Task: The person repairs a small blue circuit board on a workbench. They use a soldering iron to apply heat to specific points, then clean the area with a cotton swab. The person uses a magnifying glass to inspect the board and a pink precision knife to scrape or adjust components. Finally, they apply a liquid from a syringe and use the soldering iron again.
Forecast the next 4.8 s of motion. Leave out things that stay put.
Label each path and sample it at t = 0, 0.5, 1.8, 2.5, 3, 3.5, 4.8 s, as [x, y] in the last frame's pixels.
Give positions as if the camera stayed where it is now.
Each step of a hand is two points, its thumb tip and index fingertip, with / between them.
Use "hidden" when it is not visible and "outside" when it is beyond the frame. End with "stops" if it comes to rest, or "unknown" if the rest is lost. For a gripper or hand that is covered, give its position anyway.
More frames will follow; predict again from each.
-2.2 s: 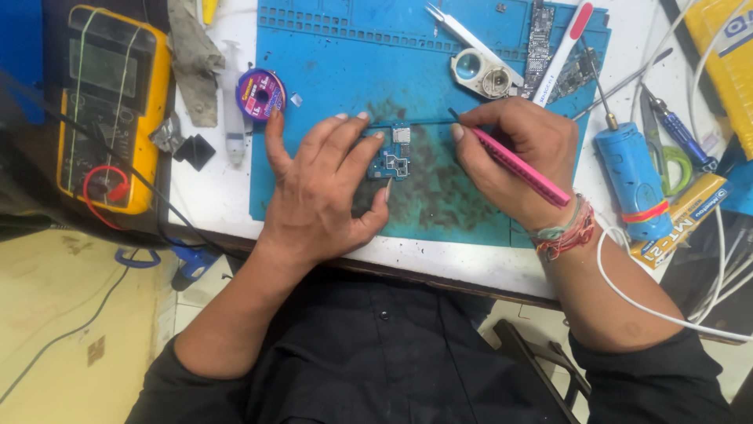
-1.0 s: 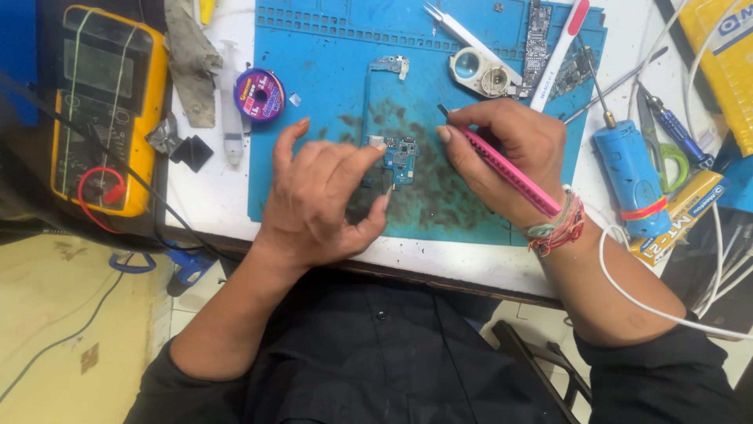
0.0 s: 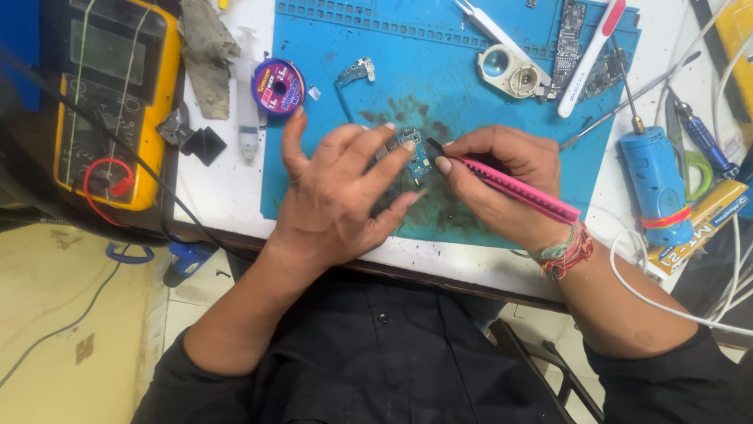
pink precision knife: [504, 183] [509, 184] [491, 194] [492, 195] [488, 192] stops
right hand: [445, 161]/[452, 151] [454, 152]/[461, 145] [436, 175]/[439, 167] [434, 175]/[438, 167] stops

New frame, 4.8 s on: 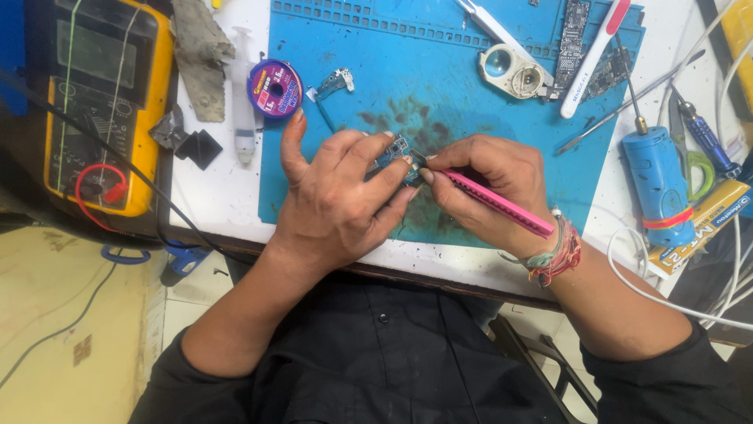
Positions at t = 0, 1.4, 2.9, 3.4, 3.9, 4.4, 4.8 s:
small blue circuit board: [399, 150] [399, 177] stops
pink precision knife: [487, 197] [497, 177] [495, 230] [492, 229] [494, 226] [507, 191] [512, 175]
white syringe with green label: [244, 101] [203, 73] [355, 127] [353, 128] [351, 126] [344, 121] [337, 4]
left hand: [412, 187]/[404, 158] [204, 102]/[163, 43] [349, 129]/[307, 61] [345, 130]/[303, 62] [345, 130]/[301, 61] [343, 127]/[269, 62] [314, 31]/outside
right hand: [431, 175]/[437, 165] [440, 152]/[454, 136] [435, 204]/[445, 199] [434, 201]/[443, 199] [434, 202]/[442, 195] [443, 193]/[450, 180] [444, 165]/[450, 146]

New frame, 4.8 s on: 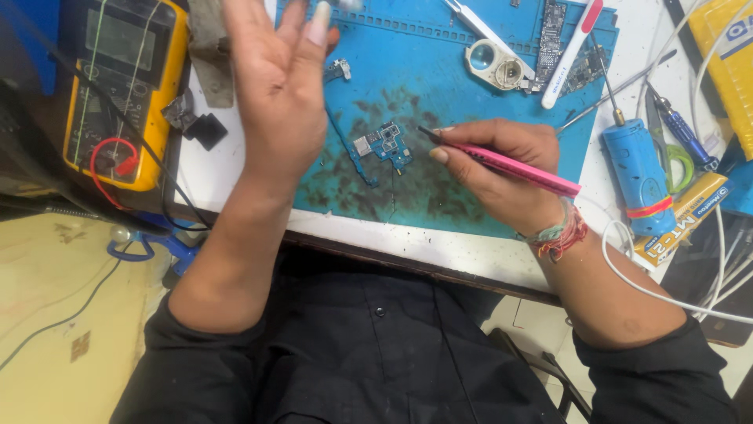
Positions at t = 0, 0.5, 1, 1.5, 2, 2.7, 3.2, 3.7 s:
small blue circuit board: [384, 144] [390, 131] [389, 128] [389, 130] [390, 131] stops
pink precision knife: [501, 163] [479, 178] [476, 170] [476, 171] [480, 174] [481, 171] stops
left hand: [320, 27]/outside [399, 174]/[387, 132] [398, 172]/[390, 136] stops
right hand: [439, 155]/[444, 136] [434, 171]/[432, 146] [434, 162]/[433, 138] [431, 164]/[432, 140] [435, 165]/[433, 148] [437, 163]/[435, 142] stops

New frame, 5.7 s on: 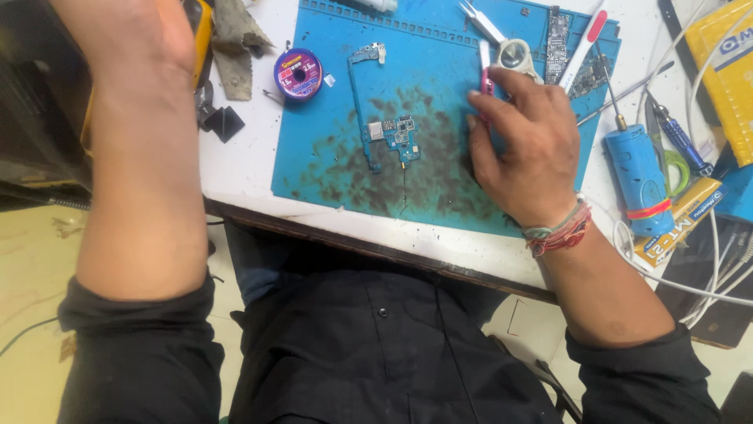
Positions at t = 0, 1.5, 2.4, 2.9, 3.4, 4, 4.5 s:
pink precision knife: [485, 85] [501, 76] stops
dark grey soldering iron: hidden [512, 125] [508, 147] [508, 187] stops
left hand: outside [448, 383]/[481, 356] [400, 168]/[396, 138] stops
right hand: [472, 125]/[473, 104] [495, 132]/[499, 93] [487, 136]/[485, 114] [454, 165]/[460, 151] [448, 167]/[459, 158] stops

